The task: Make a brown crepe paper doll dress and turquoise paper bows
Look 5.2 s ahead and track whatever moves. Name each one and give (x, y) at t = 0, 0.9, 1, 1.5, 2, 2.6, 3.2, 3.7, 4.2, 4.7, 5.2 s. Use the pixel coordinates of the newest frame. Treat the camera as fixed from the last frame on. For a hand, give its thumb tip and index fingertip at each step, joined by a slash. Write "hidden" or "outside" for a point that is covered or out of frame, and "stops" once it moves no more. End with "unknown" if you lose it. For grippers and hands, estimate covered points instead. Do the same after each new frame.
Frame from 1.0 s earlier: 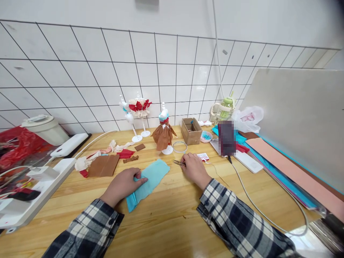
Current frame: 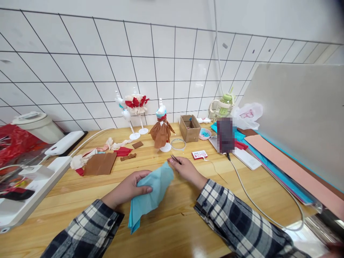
turquoise crepe paper strip: (152, 192) (155, 196) (158, 196) (146, 173) (150, 175) (151, 175) stops
small dark thread snips: (176, 160) (175, 160) (178, 156) (176, 171) (168, 172) (166, 175) stops
left hand: (152, 190)/(158, 178) (157, 199)/(160, 193) (159, 201)/(159, 201) (149, 174)/(150, 171) (153, 172)/(153, 172) (155, 175)/(154, 177) (156, 177)/(155, 175) stops
right hand: (169, 160)/(168, 167) (168, 165)/(172, 165) (170, 162)/(173, 162) (173, 161)/(171, 176) (169, 167)/(170, 180) (166, 169)/(168, 182) stops

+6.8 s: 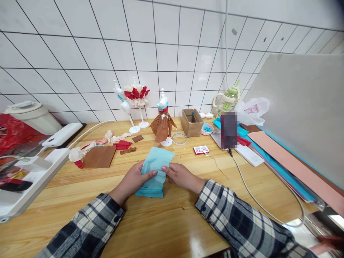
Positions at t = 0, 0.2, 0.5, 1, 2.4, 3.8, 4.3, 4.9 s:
left hand: (159, 171)/(157, 165) (158, 171)/(157, 165) (158, 171)/(156, 163) (157, 170)/(156, 162) (158, 172)/(157, 162) (159, 173)/(158, 163) (159, 175)/(159, 162) (159, 173)/(157, 158)

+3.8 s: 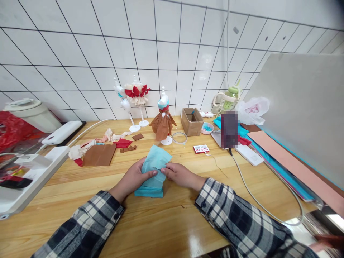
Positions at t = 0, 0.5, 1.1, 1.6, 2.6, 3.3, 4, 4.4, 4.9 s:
turquoise crepe paper strip: (154, 172) (154, 174) (154, 173) (155, 176) (156, 177) stops
left hand: (159, 172)/(158, 161) (159, 173)/(158, 161) (159, 171)/(156, 156) (161, 174)/(158, 156) (155, 167)/(151, 152) (157, 170)/(153, 152) (158, 173)/(154, 154) (157, 172)/(152, 153) (157, 172)/(152, 152)
right hand: (161, 170)/(168, 176) (159, 171)/(168, 177) (162, 169)/(167, 176) (162, 170)/(168, 177) (162, 166)/(165, 177) (161, 170)/(157, 174) (161, 171)/(155, 170) stops

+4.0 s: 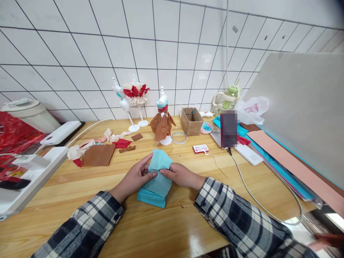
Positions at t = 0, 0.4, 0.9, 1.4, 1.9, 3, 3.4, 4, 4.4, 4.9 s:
turquoise crepe paper strip: (157, 180) (157, 178) (157, 178) (158, 179) (158, 181) (156, 179) (157, 179) (158, 182) (159, 182) (149, 176)
small dark thread snips: (159, 171) (158, 170) (158, 170) (159, 172) (159, 173) (159, 169) (159, 169) (158, 172) (157, 172) (178, 160)
left hand: (158, 173)/(153, 154) (156, 172)/(151, 153) (156, 172)/(151, 152) (157, 174)/(153, 154) (157, 175)/(154, 154) (156, 171)/(147, 149) (156, 172)/(148, 150) (158, 176)/(154, 154) (159, 177)/(156, 154) (149, 162)/(146, 151)
right hand: (160, 171)/(154, 170) (161, 170)/(155, 168) (161, 171)/(154, 170) (160, 173)/(155, 174) (160, 174)/(155, 174) (161, 170)/(155, 169) (161, 170)/(154, 170) (159, 173)/(156, 175) (158, 174)/(156, 175) (171, 164)/(171, 166)

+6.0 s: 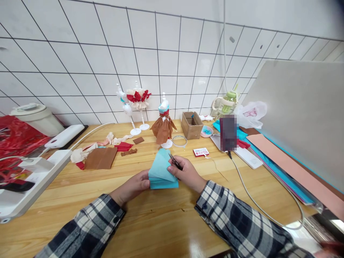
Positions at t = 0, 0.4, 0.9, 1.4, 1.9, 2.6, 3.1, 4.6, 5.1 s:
turquoise crepe paper strip: (162, 174) (164, 176) (164, 171) (161, 179) (150, 169) (152, 170) stops
small dark thread snips: (176, 163) (181, 156) (185, 152) (178, 155) (168, 166) (168, 169) stops
left hand: (154, 185)/(167, 180) (158, 192)/(163, 186) (159, 188)/(166, 173) (161, 188)/(168, 182) (151, 169)/(154, 163) (156, 174)/(155, 162) (156, 174)/(154, 162) (156, 170)/(153, 160) (156, 171)/(153, 160)
right hand: (167, 169)/(170, 168) (174, 162)/(176, 160) (178, 156)/(181, 156) (171, 160)/(171, 159) (171, 161)/(170, 173) (169, 163)/(173, 178) stops

